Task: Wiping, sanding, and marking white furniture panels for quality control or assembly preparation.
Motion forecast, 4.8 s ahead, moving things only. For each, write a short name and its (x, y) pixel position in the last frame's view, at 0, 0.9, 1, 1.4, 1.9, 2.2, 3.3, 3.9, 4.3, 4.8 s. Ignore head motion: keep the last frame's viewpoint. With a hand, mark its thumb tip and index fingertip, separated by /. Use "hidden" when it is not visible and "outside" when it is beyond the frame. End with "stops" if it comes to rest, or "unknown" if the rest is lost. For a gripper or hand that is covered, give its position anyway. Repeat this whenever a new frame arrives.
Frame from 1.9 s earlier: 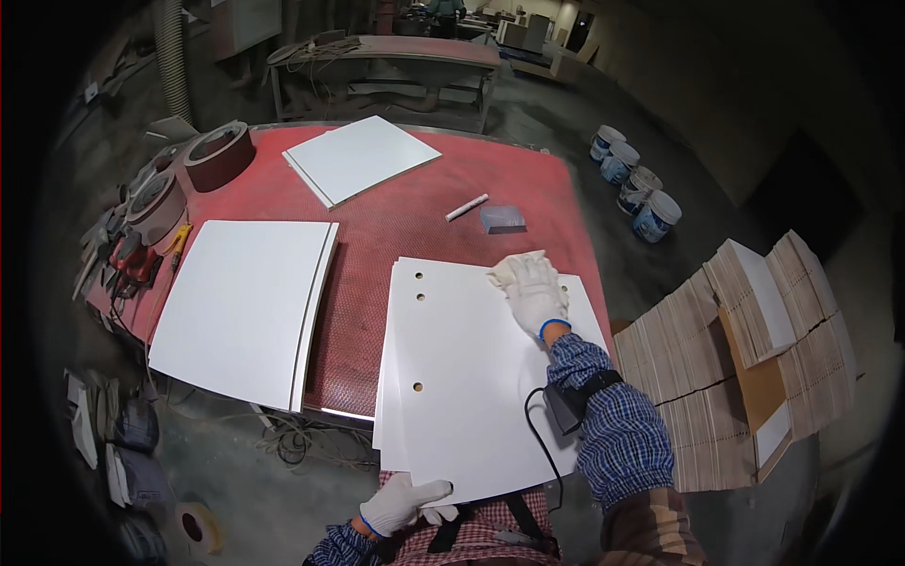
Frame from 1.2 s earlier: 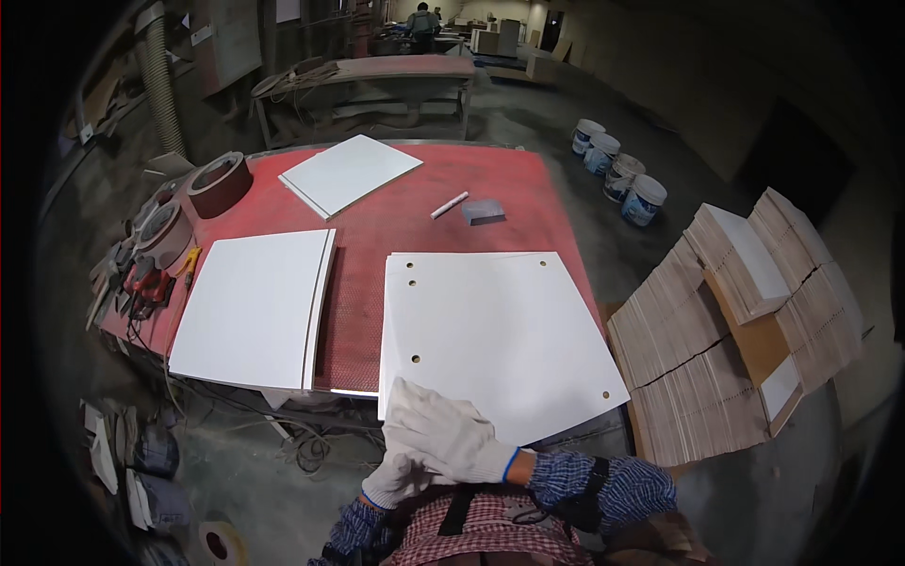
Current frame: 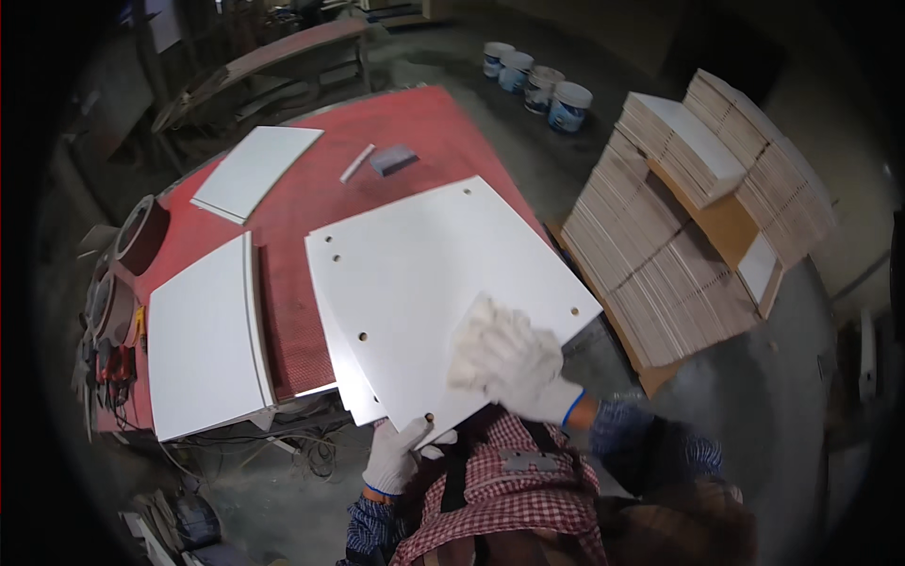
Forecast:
cream wiping cloth: (481, 347) (489, 214) (462, 204) (331, 255) (385, 395) (516, 307) (623, 181) (548, 201) (591, 255) (590, 288)
white drilled and grooved panel: (441, 300) (433, 295) (420, 297) (427, 292) (430, 301) (445, 300) (437, 168) (404, 128) (415, 223) (445, 316)
left hand: (424, 417)/(434, 409) (425, 422)/(434, 416) (426, 426)/(435, 422) (436, 425)/(451, 423) (344, 435)/(407, 395) (405, 426)/(441, 410) (250, 217)/(254, 200) (314, 192)/(316, 190) (317, 257)/(328, 267) (360, 338)/(350, 374)
right hand: (489, 379)/(475, 344) (481, 227)/(488, 200) (460, 216)/(466, 189) (335, 275)/(323, 249) (411, 453)/(380, 419) (525, 342)/(523, 304) (648, 166)/(637, 156) (533, 170)/(529, 163) (571, 208)/(558, 192) (564, 266)/(550, 248)

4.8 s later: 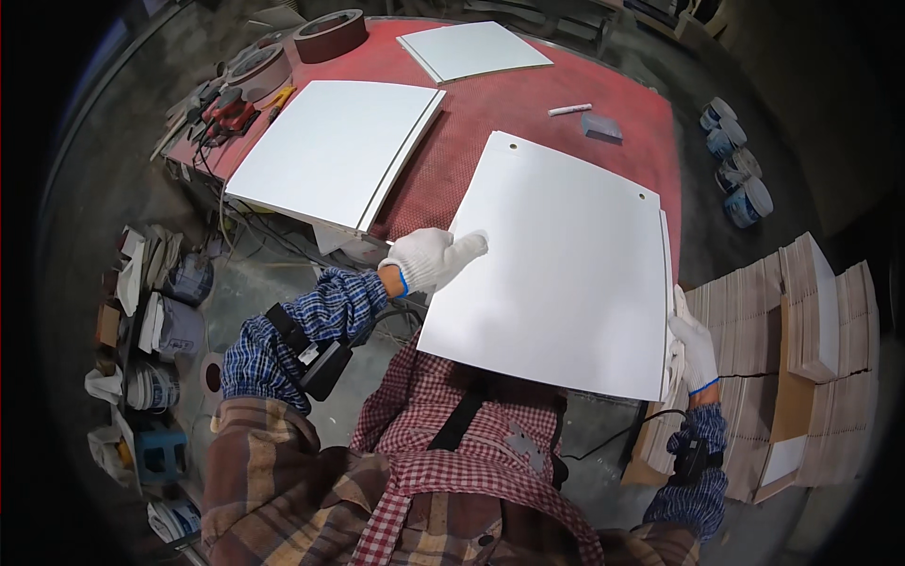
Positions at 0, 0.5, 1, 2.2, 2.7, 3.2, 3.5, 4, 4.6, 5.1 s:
cream wiping cloth: (676, 354) (677, 348) (549, 308) (568, 279) (568, 279) (559, 263) (468, 266) (570, 202) (483, 215) (562, 319)
white drilled and grooved panel: (561, 280) (554, 274) (562, 271) (563, 275) (563, 275) (563, 275) (560, 271) (572, 269) (569, 261) (565, 276)
left hand: (484, 241)/(445, 263) (422, 278)/(390, 283) (459, 325)/(452, 346) (466, 137)/(462, 149) (381, 125)/(414, 117) (396, 269)/(408, 301) (410, 293)/(476, 330) (477, 340)/(489, 348) (450, 323)/(475, 331) (418, 304)/(470, 324)
right hand: (672, 320)/(670, 298) (694, 319)/(702, 309) (543, 339)/(555, 284) (339, 364)/(349, 388) (359, 371)/(354, 379) (546, 303)/(559, 267) (463, 310)/(476, 272) (550, 211)/(552, 184) (454, 254)/(459, 226) (548, 351)/(544, 329)

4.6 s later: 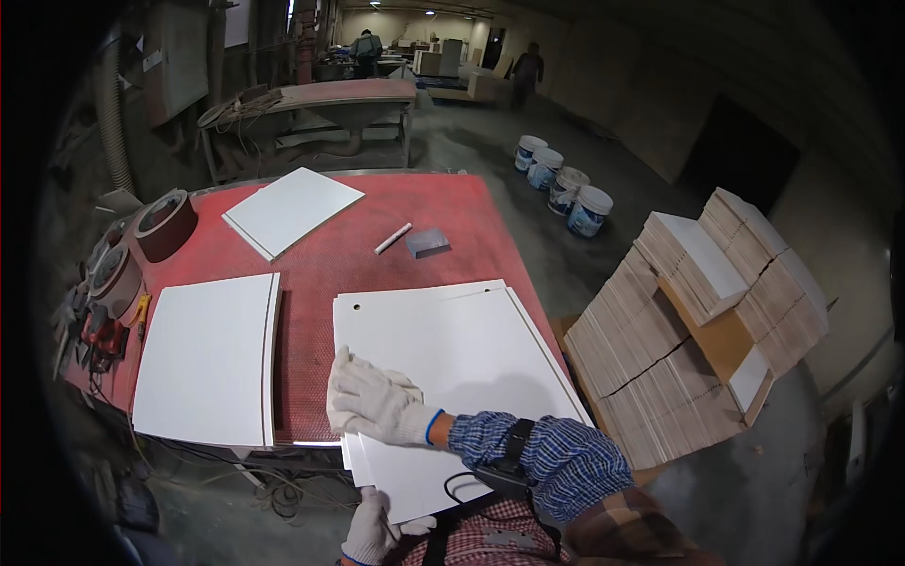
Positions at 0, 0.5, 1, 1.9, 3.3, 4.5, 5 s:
cream wiping cloth: (359, 392) (472, 442) (496, 416) (474, 324) (440, 483) (525, 333) (539, 364)
white drilled and grooved panel: (450, 396) (454, 406) (460, 397) (434, 396) (436, 409) (461, 404) (457, 407)
left hand: (385, 491)/(409, 484) (349, 485)/(401, 478) (393, 484)/(401, 487) (411, 498)/(415, 497) (321, 478)/(410, 468) (383, 499)/(384, 497) (382, 496)/(384, 496)
right hand: (354, 433)/(344, 407) (477, 469)/(463, 454) (486, 435)/(474, 418) (457, 323)/(467, 309) (455, 503)/(432, 492) (520, 338)/(511, 323) (542, 370)/(533, 352)

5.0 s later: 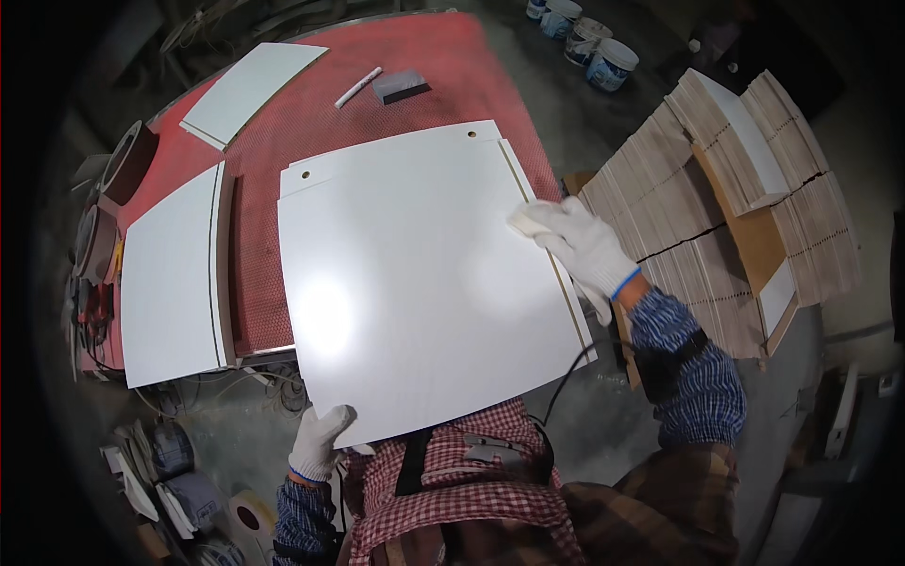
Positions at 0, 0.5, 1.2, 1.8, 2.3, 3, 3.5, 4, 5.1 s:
cream wiping cloth: (540, 229) (598, 416) (506, 421) (283, 417) (251, 406) (356, 331) (551, 223) (472, 266) (465, 207)
white drilled and grooved panel: (424, 290) (426, 284) (272, 312) (168, 303) (170, 282) stops
left hand: (344, 405)/(354, 399) (319, 405)/(341, 395) (224, 429)/(234, 410) (143, 399)/(148, 385) (143, 355)/(164, 369) (283, 348)/(279, 328) (297, 333)/(287, 316) (292, 345)/(287, 323) (309, 344)/(302, 320)
right hand: (544, 238)/(534, 212) (603, 397)/(580, 399) (487, 390)/(476, 386) (246, 378)/(265, 397) (223, 360)/(246, 374) (340, 344)/(332, 332) (541, 221)/(536, 194) (457, 286)/(440, 264) (460, 206)/(461, 183)

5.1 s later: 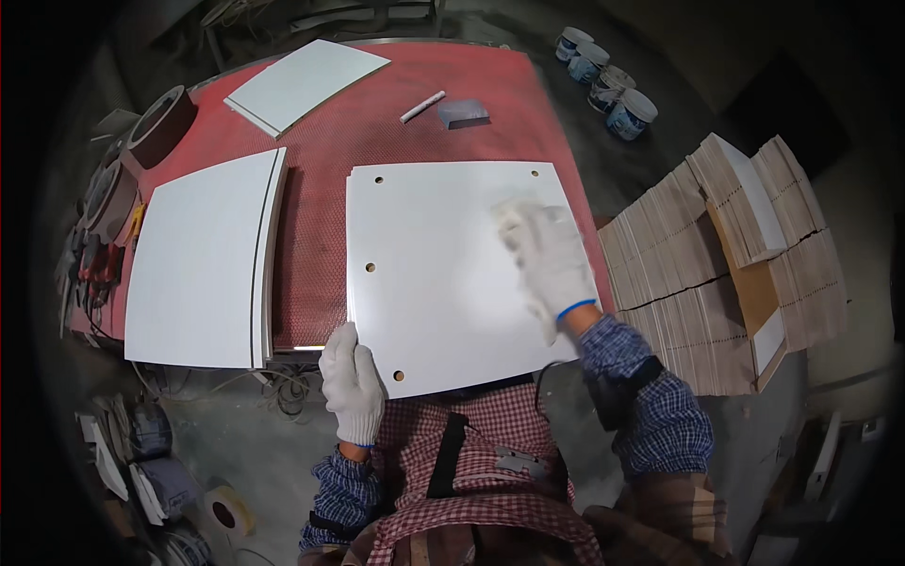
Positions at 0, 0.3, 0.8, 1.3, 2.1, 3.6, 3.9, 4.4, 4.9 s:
cream wiping cloth: (523, 241) (470, 210) (355, 229) (428, 194) (431, 449) (571, 298) (600, 394) (593, 424) (586, 404)
white drilled and grooved panel: (460, 276) (460, 276) (460, 276) (460, 276) (460, 276) (464, 294) (467, 335) (453, 335) (454, 327)
left hand: (358, 350)/(352, 326) (358, 354)/(356, 337) (362, 359)/(357, 340) (363, 364)/(355, 342) (292, 379)/(302, 362) (386, 354)/(355, 321) (367, 411)/(321, 393) (339, 419)/(348, 434) (348, 414)/(357, 423)
right hand: (520, 239)/(521, 218) (461, 230)/(462, 202) (359, 255)/(348, 232) (421, 213)/(420, 178) (441, 433)/(402, 429) (577, 318)/(578, 289) (607, 389)/(606, 369) (591, 405)/(600, 381) (590, 402)/(600, 376)

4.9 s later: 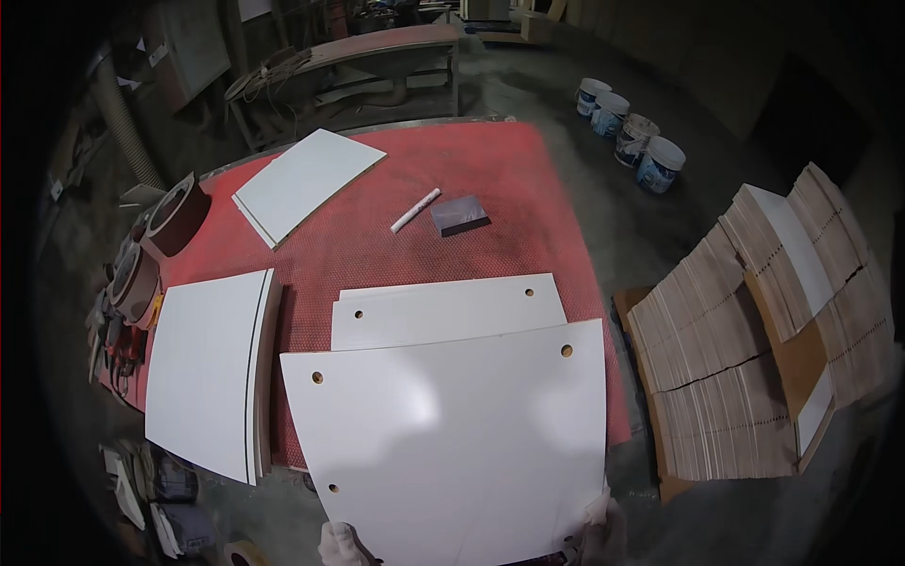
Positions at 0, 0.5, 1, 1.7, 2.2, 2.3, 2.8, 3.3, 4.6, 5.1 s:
cream wiping cloth: (591, 526) (592, 524) (622, 384) (532, 344) (490, 372) (435, 374) (314, 420) (392, 417) (443, 467) (514, 523)
white drilled and grooved panel: (452, 450) (453, 448) (466, 460) (463, 466) (462, 464) (458, 461) (450, 456) (452, 453) (428, 474) (457, 462)
left hand: (339, 524)/(351, 530) (340, 519)/(352, 523) (342, 516)/(352, 527) (348, 532)/(355, 540) (367, 547)/(382, 555) (370, 546)/(387, 553) (367, 541)/(386, 549) (353, 535)/(371, 543) (292, 541)/(374, 526) (303, 537)/(360, 524)
right hand: (596, 524)/(611, 497) (601, 522)/(612, 498) (634, 405)/(619, 378) (535, 358)/(507, 338) (482, 380)/(482, 340) (432, 379)/(428, 341) (312, 435)/(299, 418) (388, 444)/(383, 435) (428, 465)/(422, 431) (510, 540)/(497, 521)

